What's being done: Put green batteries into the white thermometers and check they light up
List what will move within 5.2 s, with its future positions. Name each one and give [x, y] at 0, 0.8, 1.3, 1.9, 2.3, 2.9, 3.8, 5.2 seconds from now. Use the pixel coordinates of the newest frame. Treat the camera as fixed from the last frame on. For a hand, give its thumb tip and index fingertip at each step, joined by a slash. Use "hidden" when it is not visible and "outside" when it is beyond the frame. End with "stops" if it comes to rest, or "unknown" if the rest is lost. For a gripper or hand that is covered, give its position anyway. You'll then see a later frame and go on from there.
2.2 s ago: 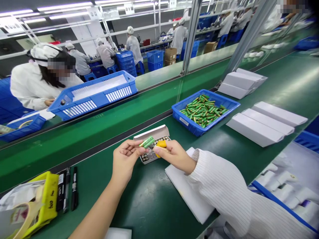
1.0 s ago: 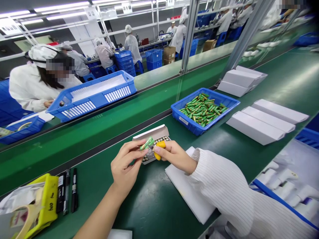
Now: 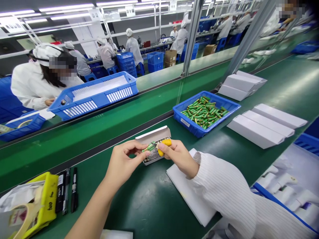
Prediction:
yellow-handled snips: [164, 145] [163, 141] [185, 123] [176, 133] [155, 149] [158, 146] [160, 148] [193, 119]
pair of green batteries: [149, 148] [152, 154] [172, 127] hidden hidden hidden hidden hidden
pair of green batteries: hidden hidden hidden hidden hidden [140, 146] [150, 144] [183, 122]
left hand: [150, 152]/[148, 149] [152, 155]/[156, 152] [142, 146]/[140, 140] [143, 147]/[144, 147] [142, 153]/[143, 149] [140, 145]/[138, 144] [151, 150]/[147, 144] [140, 148]/[139, 143]
right hand: [158, 145]/[160, 155] [154, 150]/[155, 150] [170, 129]/[172, 127] [171, 137]/[166, 135] [156, 156]/[151, 159] [154, 155]/[152, 153] [153, 152]/[155, 159] [180, 123]/[183, 123]

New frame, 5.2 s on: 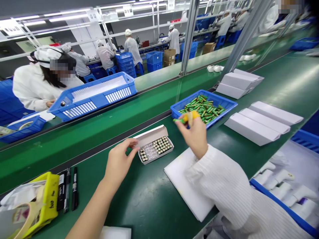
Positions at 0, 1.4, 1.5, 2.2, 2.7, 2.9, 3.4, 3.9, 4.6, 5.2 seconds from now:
yellow-handled snips: [189, 118] [158, 142] [154, 148] [154, 151] [158, 145] [155, 151] [157, 149] [181, 123] [156, 144] [193, 114]
pair of green batteries: hidden [140, 145] [143, 145] [145, 145] [145, 144] [146, 145] [145, 145] [144, 154] [153, 159] hidden
left hand: [138, 146]/[137, 142] [137, 140]/[136, 137] [139, 141]/[139, 136] [143, 147]/[140, 142] [143, 148]/[141, 142] [144, 149]/[141, 143] [146, 152]/[142, 146] [145, 155]/[142, 152] [135, 142]/[135, 140] [140, 151]/[143, 151]
right hand: [176, 122]/[179, 121] [153, 148]/[155, 152] [150, 152]/[158, 158] [148, 156]/[153, 162] [152, 149]/[157, 158] [149, 155]/[153, 163] [151, 152]/[154, 160] [173, 124]/[175, 132] [147, 160]/[150, 154] [184, 118]/[185, 113]

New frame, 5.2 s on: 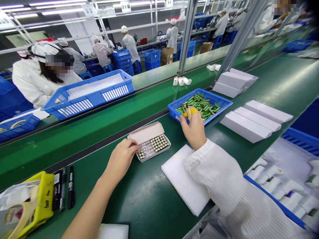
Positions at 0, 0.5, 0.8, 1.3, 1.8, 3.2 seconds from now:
yellow-handled snips: [190, 112] [150, 147] [153, 142] [151, 148] [157, 141] [200, 110]
pair of green batteries: hidden hidden [137, 144] [143, 144] [143, 144] [193, 117]
left hand: [137, 149]/[141, 149] [142, 154]/[143, 153] [135, 142]/[134, 137] [141, 147]/[138, 140] [146, 150]/[141, 145] [136, 151]/[137, 147]
right hand: [181, 116]/[182, 111] [149, 157]/[147, 157] [150, 150]/[146, 152] [147, 153]/[153, 159] [149, 144]/[154, 153] [188, 115]/[190, 113]

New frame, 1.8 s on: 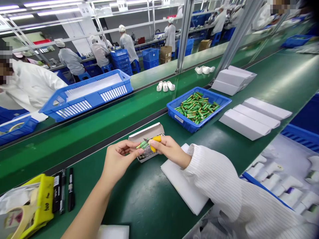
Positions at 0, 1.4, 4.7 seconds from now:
yellow-handled snips: [156, 141] [198, 108] [244, 127]
pair of green batteries: [142, 145] [192, 116] hidden
white thermometer: [165, 86] [165, 86] [222, 128]
left hand: [145, 150]/[140, 145] [136, 152]/[136, 148] unknown
right hand: [148, 144]/[153, 153] [187, 114]/[189, 112] [223, 132]/[217, 124]

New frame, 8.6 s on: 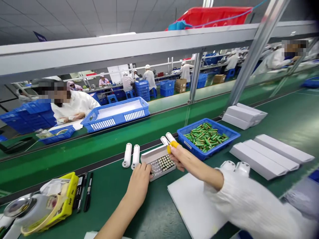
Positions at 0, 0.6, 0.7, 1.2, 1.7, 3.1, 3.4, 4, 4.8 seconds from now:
yellow-handled snips: [172, 146] [162, 166] [161, 168] [160, 173] [161, 173] [163, 173] [164, 172] [167, 167] [168, 154]
pair of green batteries: hidden [149, 171] [148, 166] [154, 165] [154, 164] [154, 165] [154, 164] [156, 166] [166, 172]
left hand: [149, 174]/[151, 174] [149, 170]/[150, 171] [147, 166]/[147, 165] [152, 168]/[150, 162] [152, 167]/[150, 162] [152, 167]/[150, 163] [152, 167]/[150, 163] [152, 174]/[152, 171] [150, 154]/[151, 153]
right hand: [169, 149]/[171, 156] [159, 164]/[163, 173] [159, 167]/[161, 177] [155, 173]/[157, 184] [156, 172]/[158, 183] [157, 172]/[160, 182] [158, 171]/[161, 182] [169, 157]/[173, 169] [161, 164]/[166, 160]

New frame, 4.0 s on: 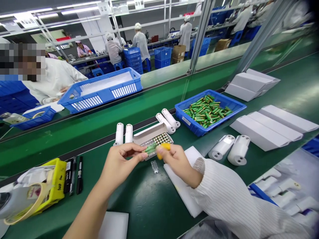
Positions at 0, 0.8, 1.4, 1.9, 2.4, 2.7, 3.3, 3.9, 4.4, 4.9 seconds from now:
yellow-handled snips: [164, 149] [166, 134] [154, 158] [156, 156] [155, 162] [172, 141] [180, 138] [178, 139] [177, 140] [167, 152]
pair of green batteries: [150, 149] [163, 155] hidden hidden hidden hidden hidden hidden hidden hidden
pair of green batteries: hidden hidden hidden hidden hidden hidden hidden hidden [145, 155] [143, 149]
clear plastic wrapper scrap: [155, 167] [155, 167] [155, 167] [157, 170] [159, 173] [160, 174] hidden hidden hidden hidden
left hand: [146, 158]/[146, 154] [141, 136]/[142, 134] [143, 150]/[147, 150] [141, 152]/[145, 151] [151, 174]/[152, 170] [160, 180]/[161, 173] [144, 145]/[147, 146] [145, 155]/[145, 157] [146, 157]/[148, 155] [142, 148]/[140, 142]
right hand: [166, 137]/[171, 150] [157, 147]/[163, 141] [155, 173]/[154, 167] [156, 167]/[156, 167] [157, 171]/[157, 171] [165, 146]/[166, 145] [172, 141]/[174, 139] [171, 142]/[172, 141] [169, 144]/[170, 142] [163, 153]/[164, 162]

